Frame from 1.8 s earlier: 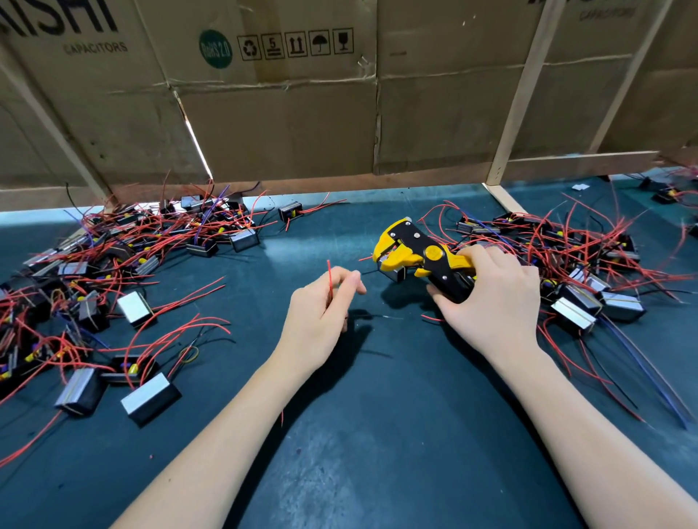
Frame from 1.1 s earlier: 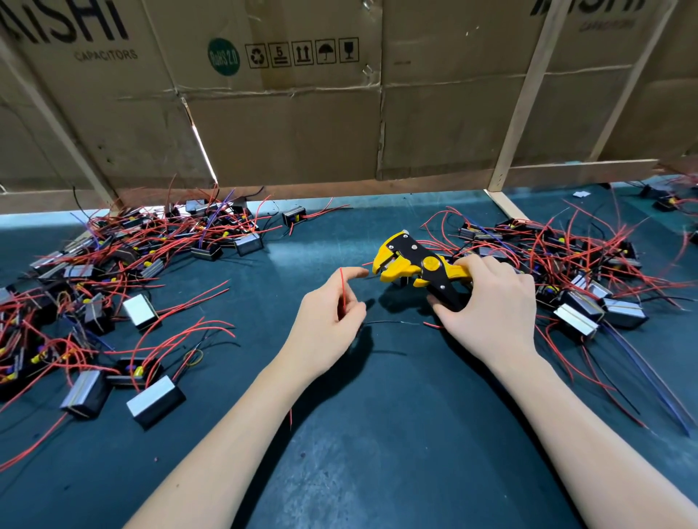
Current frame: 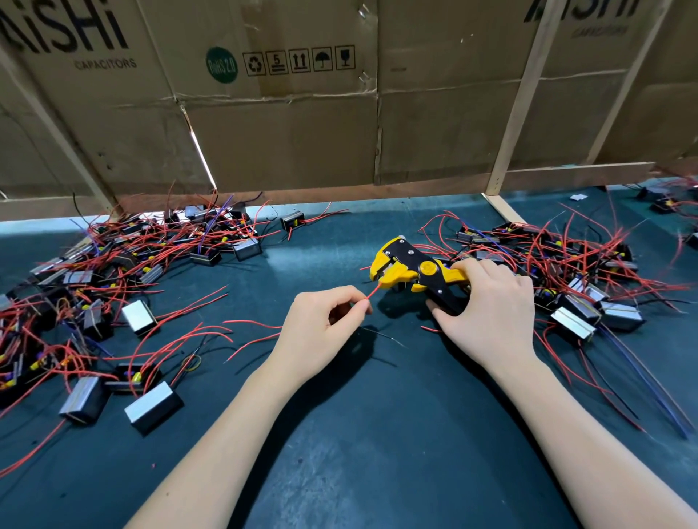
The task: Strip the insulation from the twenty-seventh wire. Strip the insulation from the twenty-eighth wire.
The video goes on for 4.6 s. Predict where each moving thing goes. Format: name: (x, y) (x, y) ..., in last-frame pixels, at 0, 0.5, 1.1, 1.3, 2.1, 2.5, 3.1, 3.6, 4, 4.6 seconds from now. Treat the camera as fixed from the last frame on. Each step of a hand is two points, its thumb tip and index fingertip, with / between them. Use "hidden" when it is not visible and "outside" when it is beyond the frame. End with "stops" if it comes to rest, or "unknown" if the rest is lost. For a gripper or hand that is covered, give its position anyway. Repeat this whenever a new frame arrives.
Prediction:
yellow and black wire stripper: (418, 269) (421, 266) (417, 269) (414, 269) (434, 252) (445, 238) (410, 279) (463, 229) (477, 228) (432, 249)
black capacitor with red and black wires: (140, 317) (140, 317) (140, 317) (140, 317) (140, 317) (140, 317) (293, 293) (319, 311) (325, 319) (333, 332)
left hand: (362, 304)/(367, 318) (358, 307)/(360, 322) (351, 301)/(351, 318) (352, 302)/(351, 319) (366, 298)/(376, 301) (232, 268)/(221, 240) (300, 302)/(304, 286) (306, 298)/(300, 300) (317, 312)/(309, 300) (337, 306)/(338, 311)
right hand: (433, 303)/(455, 275) (434, 299)/(460, 275) (432, 299)/(455, 277) (429, 299)/(452, 277) (443, 284)/(474, 263) (440, 271)/(466, 254) (410, 309)/(434, 282) (450, 260)/(476, 247) (453, 256)/(470, 246) (429, 280)/(441, 247)

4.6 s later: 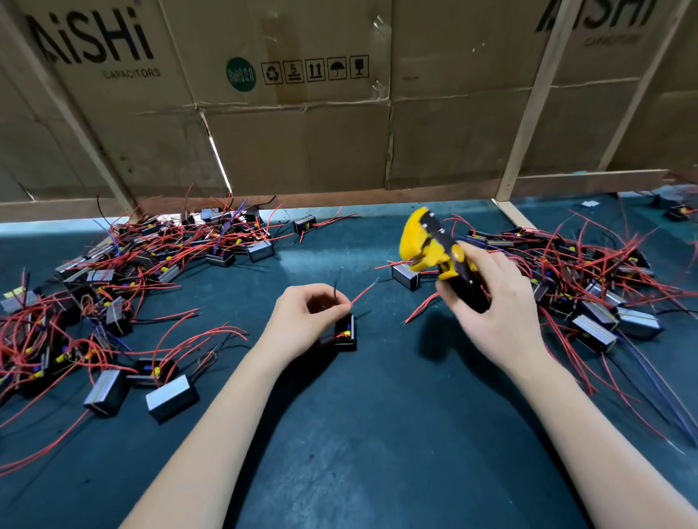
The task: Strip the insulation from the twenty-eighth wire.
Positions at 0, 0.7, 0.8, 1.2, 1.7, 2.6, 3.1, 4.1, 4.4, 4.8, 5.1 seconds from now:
yellow and black wire stripper: (442, 253) (430, 269) (426, 274) (416, 277) (414, 279) (415, 283) (418, 284) (426, 274) (453, 258) (419, 277) (415, 276)
black capacitor with red and black wires: (345, 332) (356, 333) (357, 333) (355, 337) (353, 340) (355, 343) (353, 338) (342, 322) hidden hidden hidden
left hand: (348, 307)/(349, 312) (365, 295)/(364, 306) (366, 294)/(364, 305) (364, 299)/(363, 309) (361, 301)/(361, 310) (367, 305)/(363, 315) (369, 303)/(366, 314) (342, 276)/(343, 302) (364, 297)/(357, 326) (368, 302)/(356, 331) (369, 305)/(354, 332)
right hand: (438, 283)/(451, 251) (434, 294)/(470, 288) (432, 300)/(467, 288) (426, 304)/(458, 285) (426, 306)/(454, 289) (430, 312)/(459, 290) (429, 308)/(457, 302) (432, 300)/(461, 281) (456, 288)/(490, 273) (433, 302)/(463, 283) (432, 300)/(461, 287)

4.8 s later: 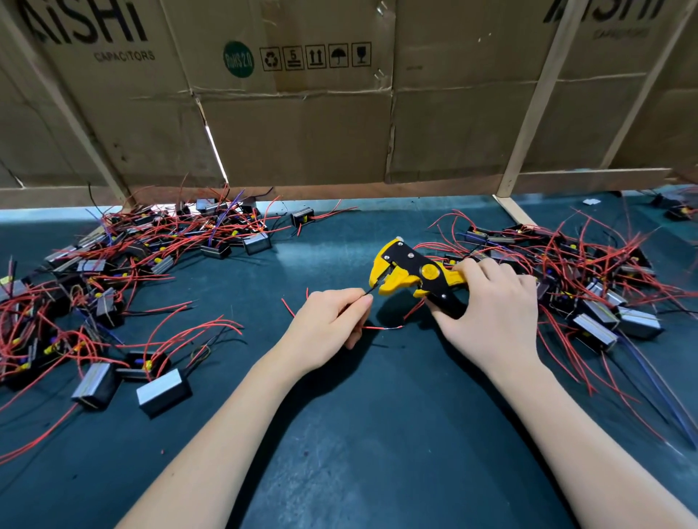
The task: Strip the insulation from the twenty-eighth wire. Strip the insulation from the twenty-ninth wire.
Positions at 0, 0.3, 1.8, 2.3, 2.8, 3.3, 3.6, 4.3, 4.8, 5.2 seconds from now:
yellow and black wire stripper: (419, 273) (415, 272) (450, 250) (444, 254) (446, 254) (441, 260) (440, 260) (437, 265) (433, 268) (430, 266)
black capacitor with red and black wires: (142, 368) (142, 368) hidden hidden (343, 272) (339, 275) (339, 275) hidden hidden hidden
left hand: (367, 298)/(354, 327) (367, 300)/(352, 328) (244, 328)/(254, 310) (261, 234)/(264, 224) (345, 283)/(350, 277) (353, 311)/(351, 309) (349, 322)/(353, 318) (364, 292)/(366, 297) (357, 285)/(363, 292) (361, 285)/(360, 297)
right hand: (433, 298)/(463, 279) (432, 296)/(461, 284) (450, 275)/(479, 261) (447, 279)/(477, 263) (449, 283)/(479, 264) (446, 287)/(476, 268) (445, 288)/(475, 269) (446, 292)/(473, 272) (446, 299)/(469, 273) (439, 299)/(467, 266)

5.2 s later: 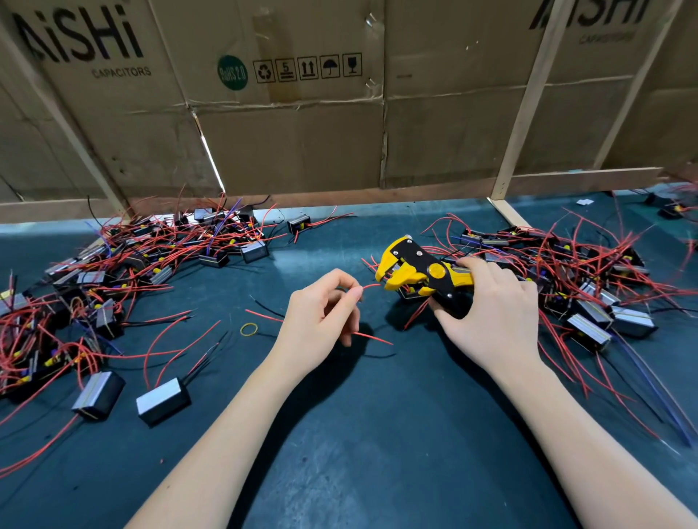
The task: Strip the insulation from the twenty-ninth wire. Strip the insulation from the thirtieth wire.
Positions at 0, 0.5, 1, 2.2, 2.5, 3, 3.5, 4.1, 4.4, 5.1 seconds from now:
yellow and black wire stripper: (424, 270) (430, 273) (424, 274) (436, 269) (431, 272) (419, 280) (441, 264) (444, 260) (440, 262) (437, 267)
black capacitor with red and black wires: hidden hidden hidden hidden hidden hidden (334, 325) (376, 274) stops
left hand: (356, 291)/(355, 303) (356, 288)/(355, 301) (357, 290)/(357, 304) (375, 311)/(369, 322) (369, 299)/(376, 317) (366, 299)/(373, 317) (369, 323)/(355, 315) (275, 277)/(265, 252) (209, 302)/(168, 300) (200, 272)/(202, 267)
right hand: (434, 303)/(461, 270) (439, 302)/(472, 279) (428, 298)/(458, 277) (439, 293)/(474, 276) (434, 298)/(465, 278) (425, 304)/(451, 292) (440, 289)/(473, 276) (445, 286)/(476, 274) (443, 291)/(473, 276) (441, 294)/(470, 280)

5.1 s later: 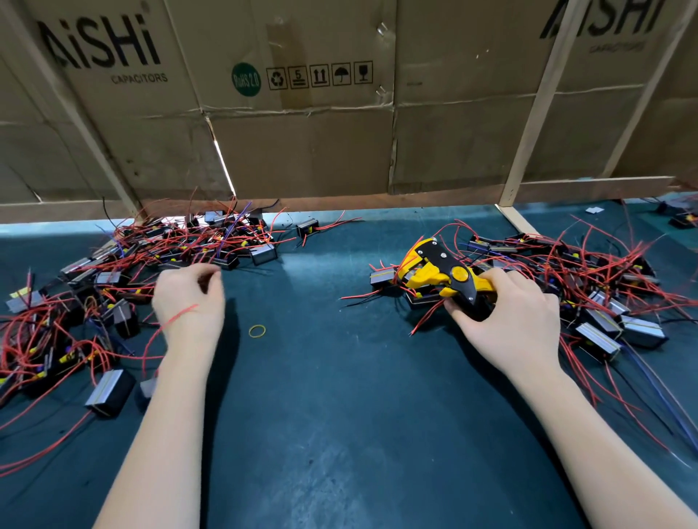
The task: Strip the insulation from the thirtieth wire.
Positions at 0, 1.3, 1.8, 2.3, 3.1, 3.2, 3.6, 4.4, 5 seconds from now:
yellow and black wire stripper: (445, 273) (443, 276) (443, 278) (443, 277) (442, 278) (442, 279) (442, 281) (447, 273) (457, 264)
black capacitor with long red wires: hidden (342, 320) (335, 319) (320, 325) (264, 327) (274, 327) (312, 327) (347, 335) (347, 333)
left hand: (211, 274)/(213, 268) (346, 305)/(348, 299) (302, 264)/(275, 230) (274, 287)/(284, 247) (253, 304)/(211, 267) (257, 296)/(208, 249) (314, 289)/(319, 288) (369, 309)/(370, 309) (355, 314)/(356, 296)

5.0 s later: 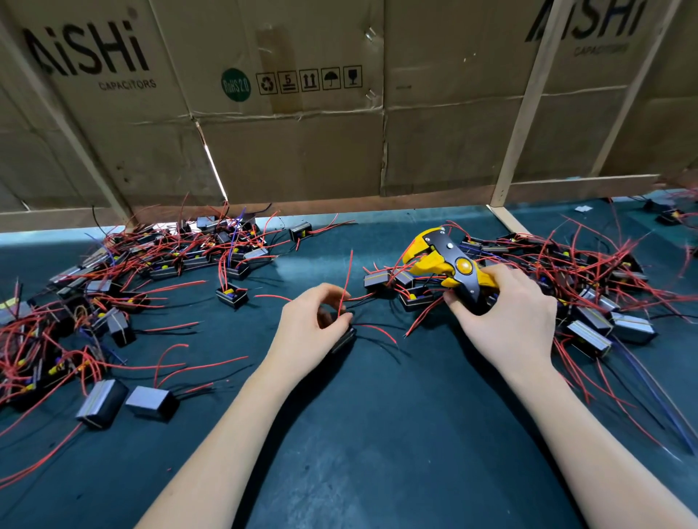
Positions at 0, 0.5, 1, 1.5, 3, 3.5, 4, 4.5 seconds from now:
yellow and black wire stripper: (449, 265) (445, 266) (435, 275) (504, 237) (423, 282) (421, 281) (421, 280) (417, 284)
left hand: (350, 317)/(350, 299) (360, 309)/(368, 288) (375, 315)/(379, 327) (352, 290)/(356, 309) (364, 296)/(369, 309) (355, 294)/(369, 311) (364, 317)/(352, 343) (364, 319)/(344, 341)
right hand: (448, 289)/(477, 278) (446, 292)/(474, 277) (446, 303)/(476, 281) (478, 263)/(507, 257) (434, 310)/(460, 302) (434, 309)/(462, 295) (435, 306)/(463, 285) (435, 312)/(459, 300)

